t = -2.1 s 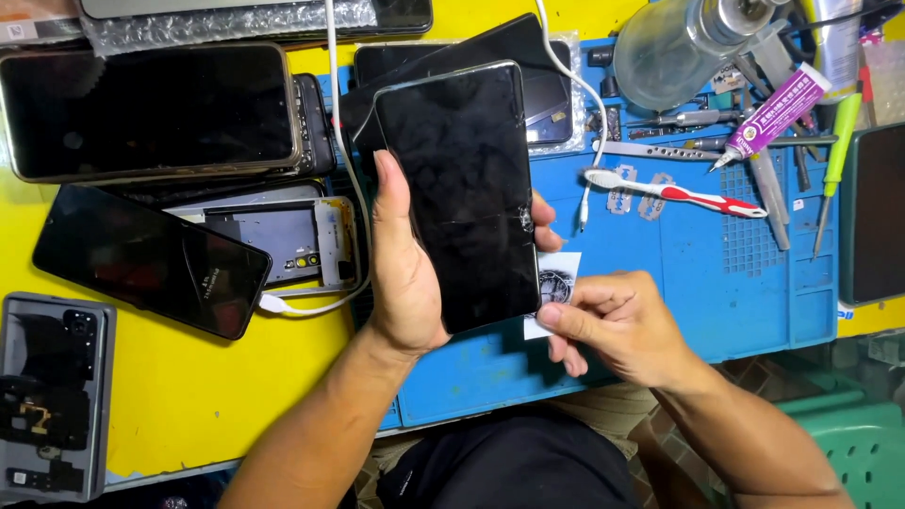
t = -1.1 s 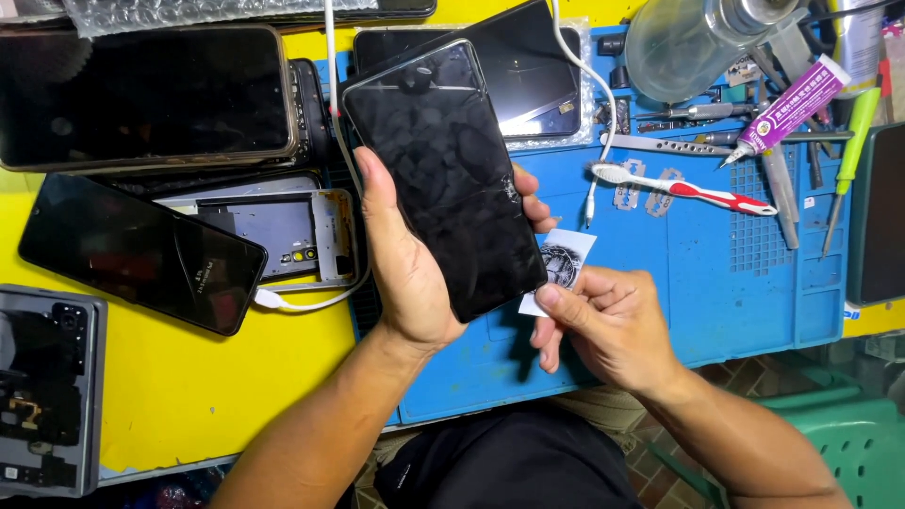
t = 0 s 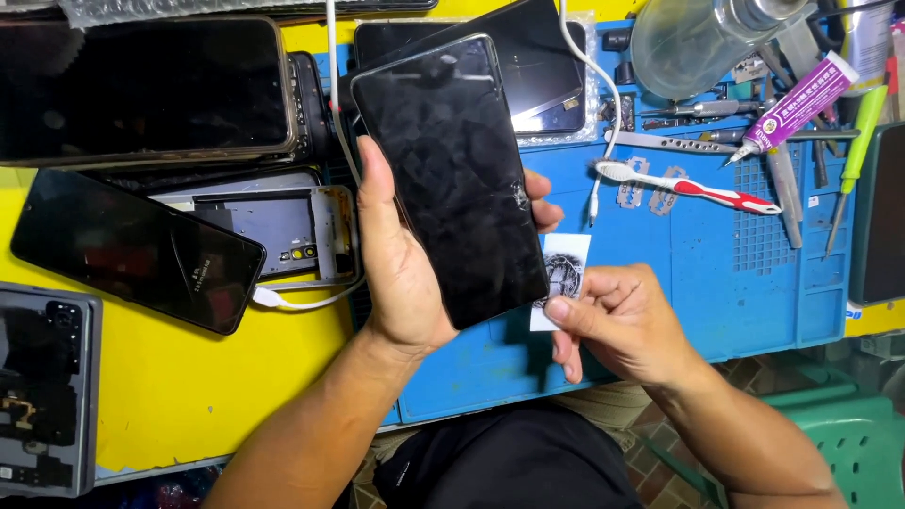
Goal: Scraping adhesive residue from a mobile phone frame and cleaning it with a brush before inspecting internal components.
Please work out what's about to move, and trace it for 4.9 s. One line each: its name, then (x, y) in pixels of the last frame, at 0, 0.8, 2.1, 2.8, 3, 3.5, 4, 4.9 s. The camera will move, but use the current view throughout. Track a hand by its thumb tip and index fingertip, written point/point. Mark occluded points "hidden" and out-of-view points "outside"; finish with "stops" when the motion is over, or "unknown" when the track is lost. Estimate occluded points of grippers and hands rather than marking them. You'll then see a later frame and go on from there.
cracked smartphone with exposed internals: (451, 181) (540, 245) (530, 308) (496, 289) (492, 290) (526, 307) (496, 297) (510, 294)
small white card with a printed side: (561, 280) (594, 318) (599, 332) (575, 309) (575, 313) (605, 329) (615, 328) (624, 327)
left hand: (365, 145)/(510, 163) (429, 193)/(513, 129) (523, 317)/(437, 288) (477, 301)/(388, 282) (475, 304)/(389, 284) (518, 325)/(429, 298) (488, 302)/(442, 260) (553, 343)/(549, 328)
right hand: (550, 309)/(563, 336) (594, 295)/(591, 292) (629, 332)/(600, 311) (617, 318)/(574, 285) (607, 316)/(576, 290) (645, 339)/(603, 305) (671, 325)/(628, 303) (641, 335)/(622, 313)

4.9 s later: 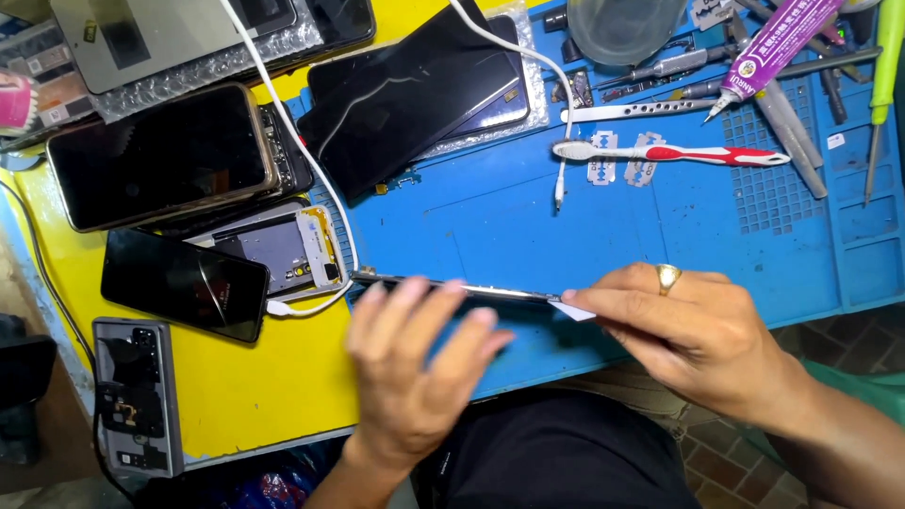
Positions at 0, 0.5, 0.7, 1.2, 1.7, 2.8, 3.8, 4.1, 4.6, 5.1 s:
cracked smartphone with exposed internals: (455, 288) (465, 299) (467, 295) (473, 294) (482, 291) (480, 292) (482, 297) (475, 299) (468, 302) (463, 304)
small white card with a printed side: (574, 310) (570, 343) (570, 343) (593, 344) (582, 353) (583, 343) (700, 290) (739, 273) (698, 285) (710, 275)
left hand: (511, 331)/(485, 318) (515, 321)/(536, 329) (539, 308)/(539, 321) (518, 295)/(540, 315) (526, 298)/(541, 325) (532, 309)/(539, 325) (548, 298)/(546, 324) (544, 302)/(545, 323) (545, 306)/(541, 323) (510, 310)/(528, 332)
right hand: (595, 316)/(568, 296) (625, 340)/(576, 319) (611, 339)/(573, 325) (600, 340)/(604, 323) (618, 353)/(588, 329) (606, 341)/(602, 318) (699, 223)/(724, 182) (843, 103)/(839, 94) (693, 293)/(708, 271) (872, 107)/(866, 89)

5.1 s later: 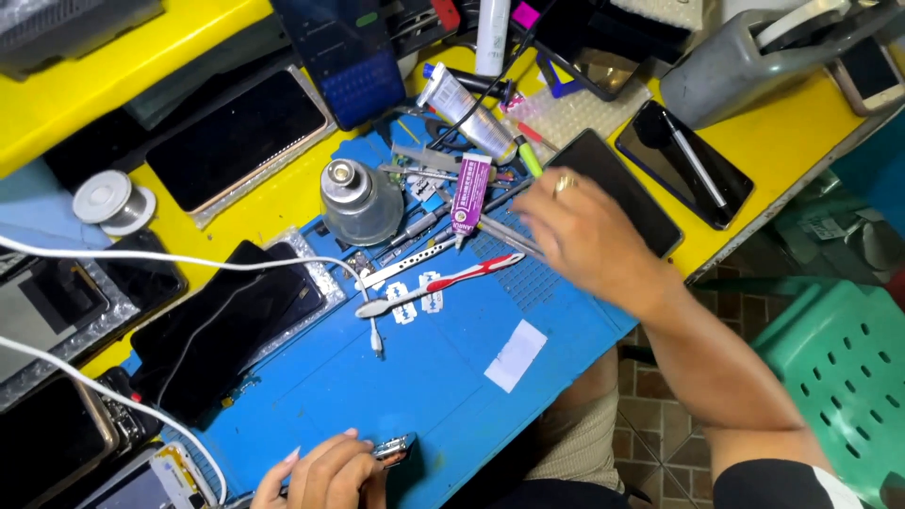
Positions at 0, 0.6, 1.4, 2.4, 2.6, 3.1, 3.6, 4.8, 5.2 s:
red-handled scraper tool: (532, 133) (522, 114) (493, 330) (519, 439) (497, 440) (496, 412) (484, 386) (486, 413) (468, 388)
left hand: (368, 460)/(386, 475) (370, 459)/(383, 466) (378, 456)/(376, 473) (364, 454)/(376, 465) (370, 448)/(378, 461) (370, 448)/(379, 466) (374, 442)/(381, 463) stops
right hand: (531, 217)/(519, 211) (521, 134)/(525, 124) (529, 331)/(534, 325) (478, 458)/(479, 444) (456, 461)/(457, 443) (448, 445)/(444, 434) (443, 433)/(443, 415) (440, 445)/(433, 440) (431, 435)/(428, 417)

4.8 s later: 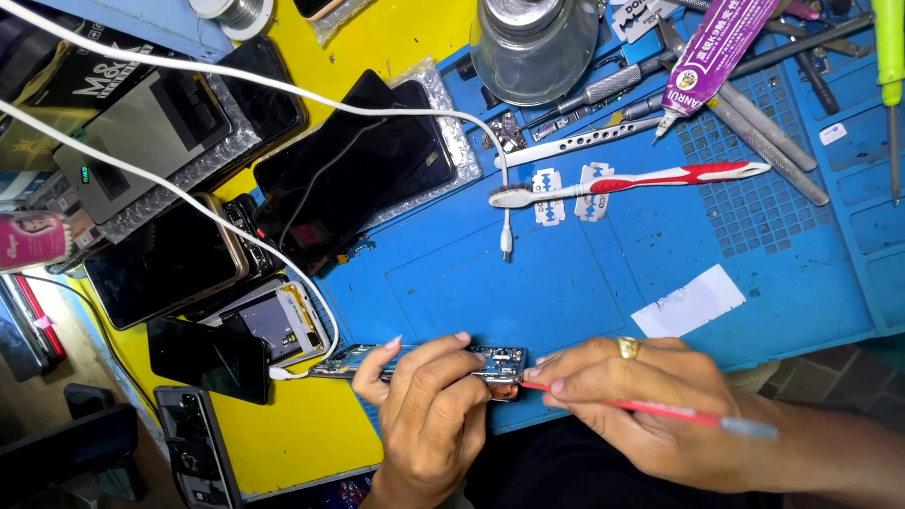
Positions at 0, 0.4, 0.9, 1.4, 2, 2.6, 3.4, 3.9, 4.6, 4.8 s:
red-handled scraper tool: (643, 406) (623, 362) (626, 448) (630, 384) (644, 397) (641, 390) (677, 433) (653, 420) (639, 381) (640, 370)
left hand: (483, 370)/(485, 396) (483, 367)/(485, 393) (481, 370)/(486, 396) (476, 367)/(484, 395) (512, 382)/(489, 390) (489, 389)/(497, 387) (501, 377)/(496, 391) (503, 387)/(496, 401) (508, 391)/(498, 402) (510, 389)/(499, 401)
right hand: (560, 403)/(554, 398) (552, 388)/(554, 367) (554, 422)/(554, 408) (548, 393)/(551, 385) (562, 400)/(569, 392) (560, 390)/(567, 385) (583, 415)/(595, 402) (572, 404)/(576, 389) (568, 386)/(572, 377) (570, 379)/(572, 369)

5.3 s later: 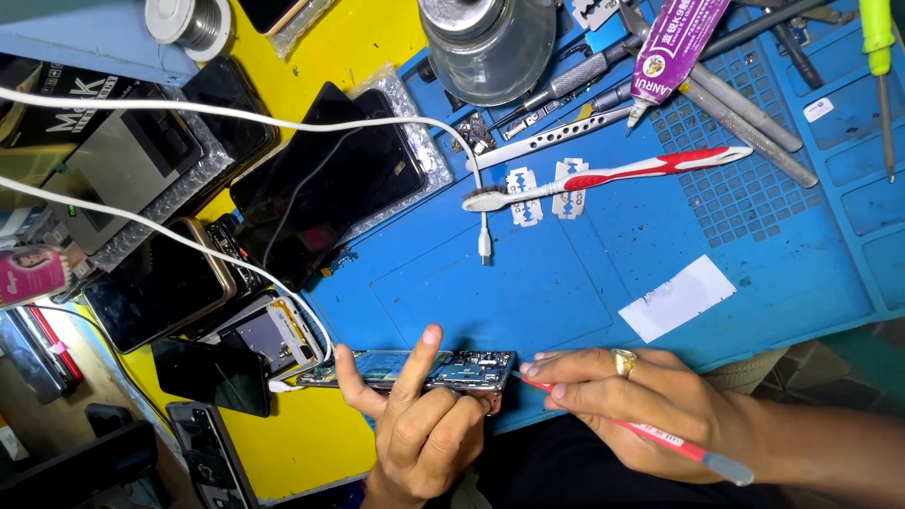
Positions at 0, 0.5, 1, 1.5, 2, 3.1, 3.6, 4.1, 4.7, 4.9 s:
red-handled scraper tool: (632, 427) (640, 442) (624, 446) (610, 377) (640, 433) (623, 445) (613, 396) (607, 378) (610, 408) (613, 398)
right hand: (560, 406)/(552, 393) (552, 415)/(565, 405) (550, 414)/(542, 402) (543, 389)/(544, 378) (552, 433)/(574, 419) (548, 409)/(561, 411) (547, 393)/(552, 384) (540, 384)/(545, 373) (548, 400)/(547, 394) (549, 393)/(548, 387)

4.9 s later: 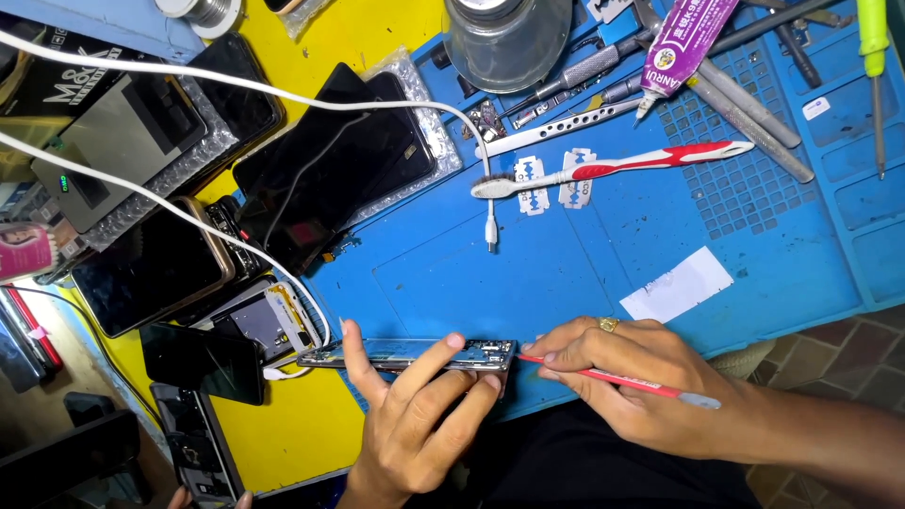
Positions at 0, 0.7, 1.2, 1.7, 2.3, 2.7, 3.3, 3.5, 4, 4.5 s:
cracked smartphone with exposed internals: (407, 355) (407, 355) (407, 356) (408, 356) (405, 358) (399, 365) (401, 364) (401, 365) (400, 370) (396, 376)
red-handled scraper tool: (617, 379) (621, 409) (614, 390) (610, 365) (609, 434) (594, 400) (596, 368) (593, 363) (599, 439) (583, 389)
left hand: (492, 384)/(499, 386) (493, 382)/(494, 395) (496, 381)/(493, 402) (496, 381)/(493, 404) (494, 381)/(491, 403) (491, 391)/(489, 409) (492, 389)/(488, 414) (492, 389)/(486, 411) (491, 391)/(485, 415) (487, 401)/(487, 416)
right hand: (553, 376)/(553, 368) (554, 387)/(552, 381) (553, 383)/(555, 377) (547, 369)/(554, 362) (550, 396)/(547, 384) (541, 390)/(545, 389) (535, 376)/(533, 372) (533, 372)/(532, 370) (542, 402)/(543, 395) (531, 389)/(549, 391)

